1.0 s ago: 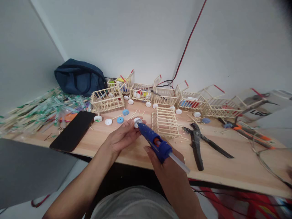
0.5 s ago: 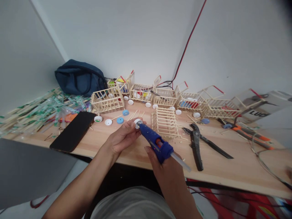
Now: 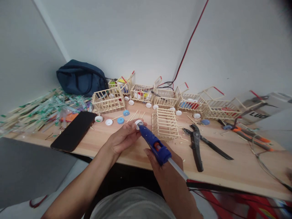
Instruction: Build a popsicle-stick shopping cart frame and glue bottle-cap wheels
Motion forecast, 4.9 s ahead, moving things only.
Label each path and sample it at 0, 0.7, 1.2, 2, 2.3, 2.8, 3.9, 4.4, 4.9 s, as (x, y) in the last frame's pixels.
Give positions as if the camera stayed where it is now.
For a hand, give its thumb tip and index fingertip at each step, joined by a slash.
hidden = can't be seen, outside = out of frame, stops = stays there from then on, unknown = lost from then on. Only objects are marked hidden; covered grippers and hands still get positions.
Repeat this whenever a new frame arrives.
blue hot glue gun: (155, 143) (156, 144) (156, 144) (157, 145) (157, 145) (158, 144) (158, 143) (162, 142) (156, 144)
left hand: (139, 126)/(142, 122) (142, 128)/(143, 124) (142, 128)/(144, 124) (141, 128)/(144, 124) (140, 126)/(144, 124) (140, 129)/(144, 125) (141, 129)/(144, 124) (142, 128)/(146, 117) (139, 123)/(141, 129)

